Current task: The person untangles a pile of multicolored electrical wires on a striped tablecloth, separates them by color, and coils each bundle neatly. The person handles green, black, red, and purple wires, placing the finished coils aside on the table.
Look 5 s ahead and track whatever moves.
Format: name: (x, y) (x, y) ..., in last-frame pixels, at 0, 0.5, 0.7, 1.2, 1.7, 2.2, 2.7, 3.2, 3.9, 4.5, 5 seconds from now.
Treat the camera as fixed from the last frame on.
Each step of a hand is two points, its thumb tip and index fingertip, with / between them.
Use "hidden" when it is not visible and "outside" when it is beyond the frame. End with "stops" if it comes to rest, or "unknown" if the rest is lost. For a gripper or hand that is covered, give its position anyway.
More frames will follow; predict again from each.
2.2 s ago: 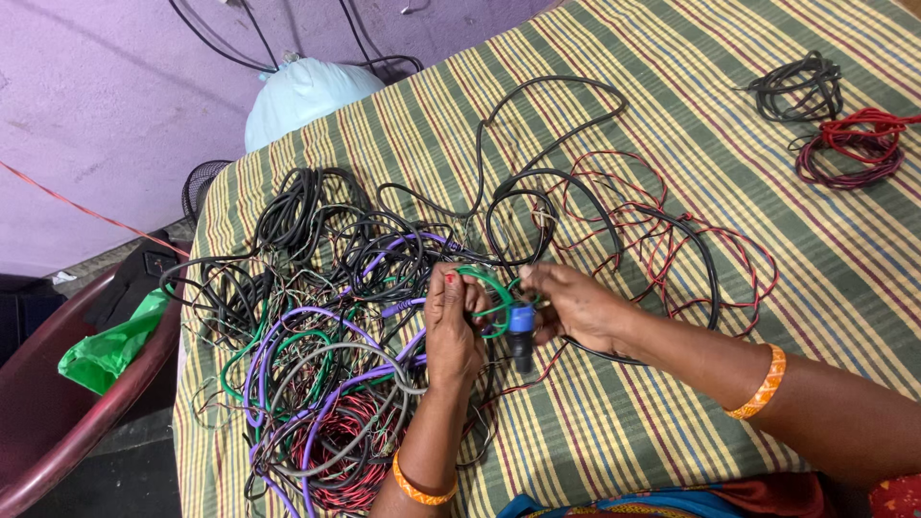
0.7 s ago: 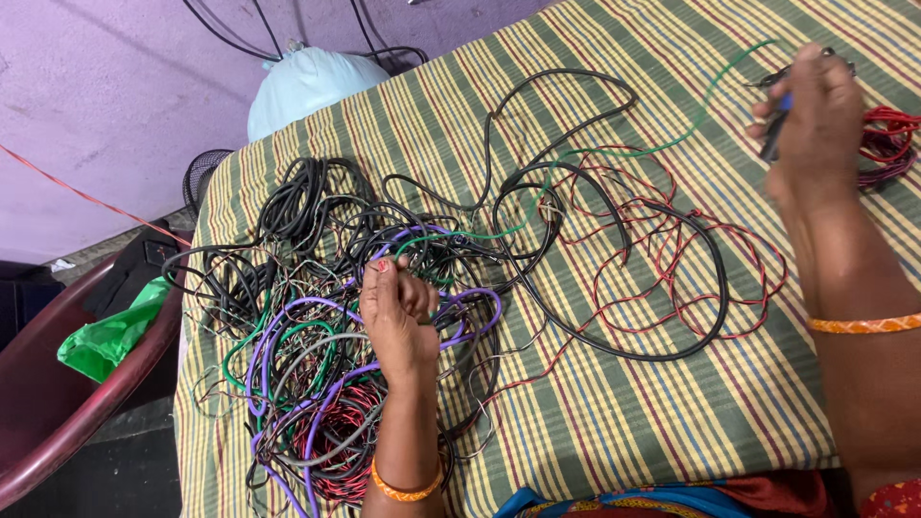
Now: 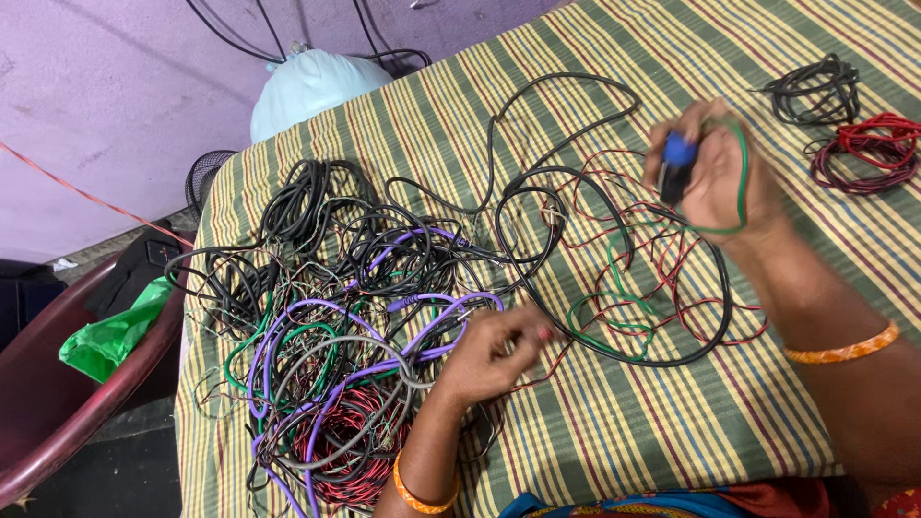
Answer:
green wire with blue and black connector: (640, 266) (594, 301) (581, 298) (604, 265) (548, 294) (594, 260) (620, 201) (637, 189) (563, 225) (580, 225) (559, 227)
left hand: (540, 331)/(546, 336) (536, 300)/(537, 286) (566, 319)/(560, 292) (518, 289)/(517, 254) (551, 316)/(556, 300) (533, 308)/(537, 313) (491, 336)/(499, 339) (520, 326)/(513, 325) (505, 317)/(509, 300) (520, 342)/(542, 333) (479, 319)/(486, 318)
right hand: (724, 104)/(694, 139) (579, 221)/(572, 242) (573, 227)/(576, 248) (658, 172)/(656, 214) (566, 316)/(551, 282) (618, 226)/(605, 243) (711, 124)/(694, 157) (738, 101)/(718, 135) (607, 222)/(590, 167) (575, 245)/(571, 254) (571, 221)/(562, 225)

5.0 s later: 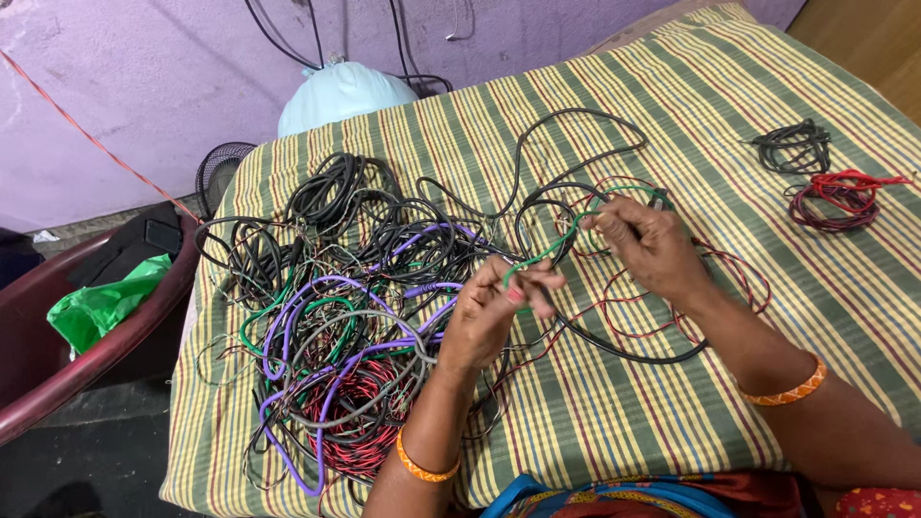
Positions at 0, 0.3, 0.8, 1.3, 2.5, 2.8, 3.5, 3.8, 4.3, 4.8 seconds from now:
green wire with blue and black connector: (590, 219) (584, 222) (604, 241) (582, 265) (567, 253) (559, 261) (571, 281) (584, 296) (589, 249) (509, 250)
left hand: (515, 286)/(520, 288) (504, 272)/(537, 258) (587, 321)/(623, 333) (451, 249)/(447, 211) (468, 265)/(495, 222) (458, 267)/(465, 213) (562, 315)/(537, 250) (573, 343)/(597, 340) (523, 354)/(578, 320) (424, 305)/(474, 248)
right hand: (598, 218)/(586, 223) (611, 202)/(612, 207) (616, 207)/(622, 204) (547, 333)/(520, 320) (542, 320)/(525, 302) (573, 320)/(532, 294) (596, 297)/(566, 282) (600, 288)/(570, 270) (648, 159)/(639, 156) (597, 228)/(583, 229)

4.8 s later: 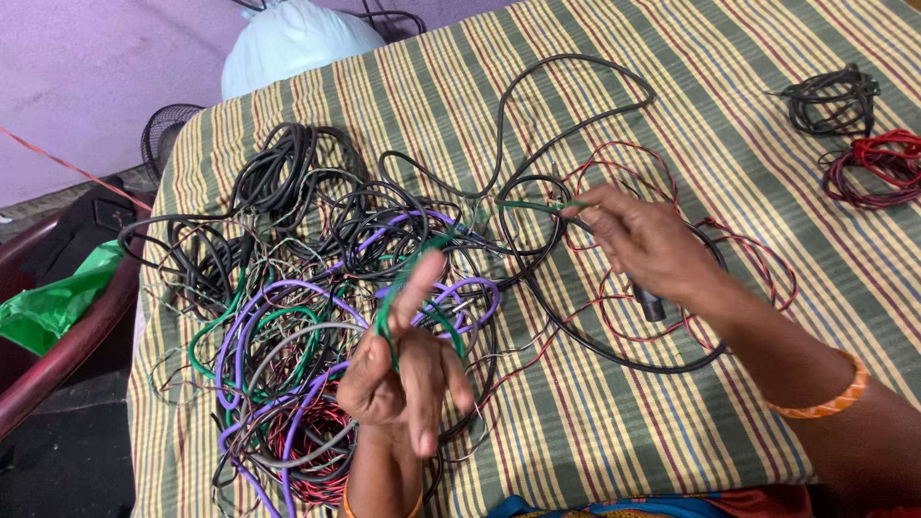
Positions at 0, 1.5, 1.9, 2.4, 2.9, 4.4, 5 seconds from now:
green wire with blue and black connector: (482, 252) (552, 341) (542, 333) (533, 321) (533, 307) (526, 296) (519, 287)
left hand: (375, 344)/(436, 261) (537, 397)/(570, 411) (520, 349)/(512, 386) (511, 324)/(510, 365) (524, 311)/(532, 343) (509, 276)/(516, 272) (492, 263)/(502, 270)
right hand: (589, 212)/(573, 211) (587, 302)/(583, 279) (559, 284)/(554, 275) (546, 289)/(522, 294) (552, 270)/(540, 268) (537, 271)/(531, 280) (516, 326)/(529, 249)

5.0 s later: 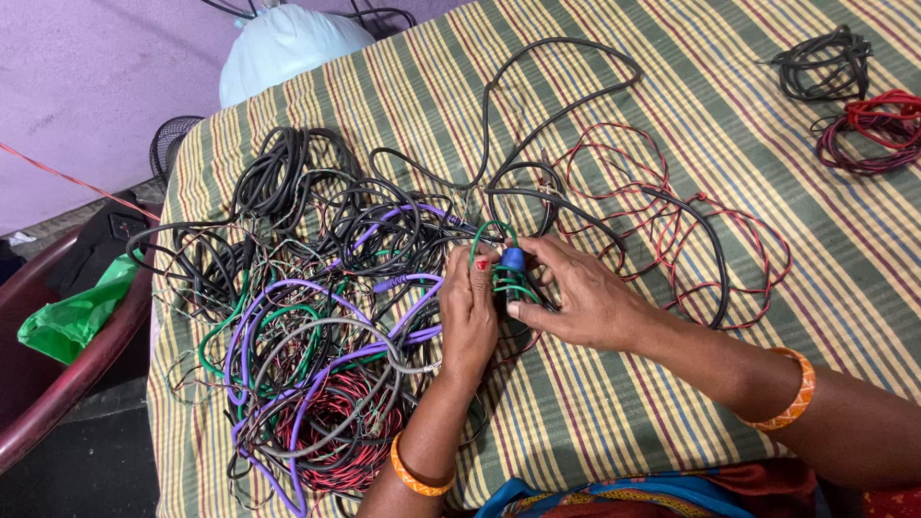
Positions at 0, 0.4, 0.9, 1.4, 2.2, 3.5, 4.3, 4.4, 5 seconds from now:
green wire with blue and black connector: (509, 276) (508, 277) (501, 276) (505, 274) (510, 281) (537, 270) (504, 287) stops
left hand: (480, 253)/(493, 260) (476, 255)/(491, 262) (466, 255)/(484, 263) (467, 254)/(493, 257) (477, 252)/(504, 264) (510, 271)/(513, 278) (473, 276)/(482, 278) (463, 278)/(472, 272) (474, 276)/(490, 271)
right hand: (508, 315)/(519, 237) (517, 327)/(517, 240) (513, 319)/(510, 235) (526, 299)/(521, 247) (519, 315)/(508, 255) (603, 176)/(585, 198) (537, 283)/(529, 224) (526, 313)/(522, 229) (516, 307)/(511, 231)

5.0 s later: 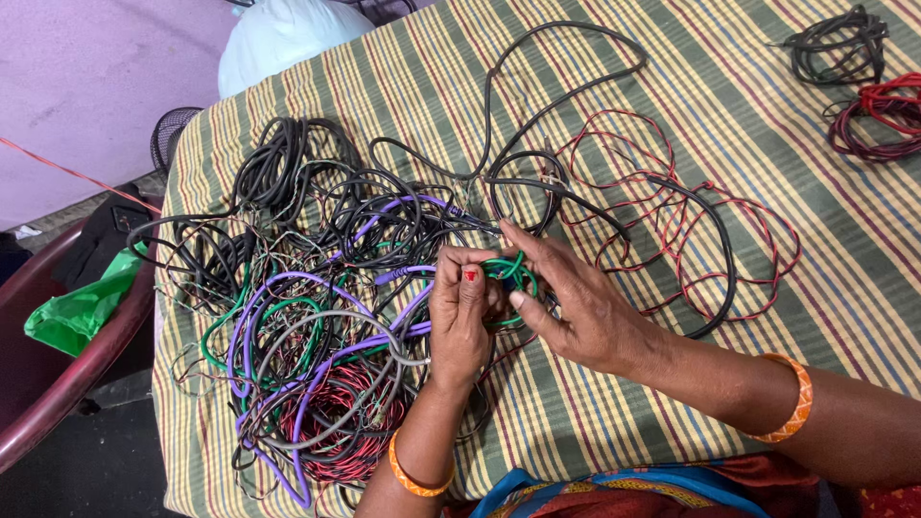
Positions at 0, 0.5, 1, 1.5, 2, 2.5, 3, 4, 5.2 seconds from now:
green wire with blue and black connector: (507, 278) (507, 268) (513, 254) (524, 248) (524, 242) (508, 253) (500, 255) (484, 253) (498, 263)
left hand: (473, 269)/(490, 264) (484, 269)/(492, 275) (480, 250)/(487, 246) (512, 261)/(505, 258) (507, 255)/(503, 257) (482, 244)/(482, 246) (476, 245)/(487, 229) (430, 237)/(439, 235) (474, 249)/(483, 252)
right hand: (516, 300)/(510, 222) (520, 271)/(517, 241) (526, 255)/(529, 224) (534, 240)/(536, 200) (534, 231)/(532, 195) (526, 244)/(512, 258) (520, 281)/(514, 228) (560, 223)/(526, 212) (523, 254)/(501, 246)

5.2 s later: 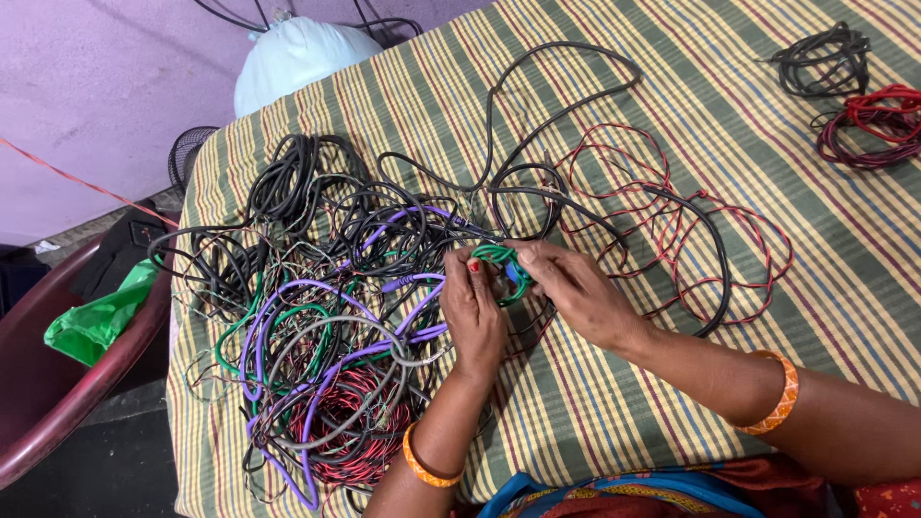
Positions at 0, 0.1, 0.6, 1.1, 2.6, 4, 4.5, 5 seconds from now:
green wire with blue and black connector: (499, 270) (500, 266) (506, 265) (510, 270) (886, 80) (907, 70) stops
long black cable: (545, 124) (545, 124) (545, 124) (545, 124) (545, 124) (545, 124) (546, 129) (577, 52)
left hand: (476, 257)/(485, 260) (475, 258)/(483, 258) (479, 244)/(472, 250) (477, 248)/(486, 256) (503, 260)/(495, 235) (499, 269)/(491, 266) (547, 286)/(535, 261) (533, 278)/(534, 280)
right hand: (523, 261)/(502, 254) (512, 279)/(499, 252) (516, 283)/(509, 258) (516, 289)/(509, 268) (902, 47)/outside (669, 172)/(659, 155) (578, 200)/(573, 191) (669, 110)/(650, 93)

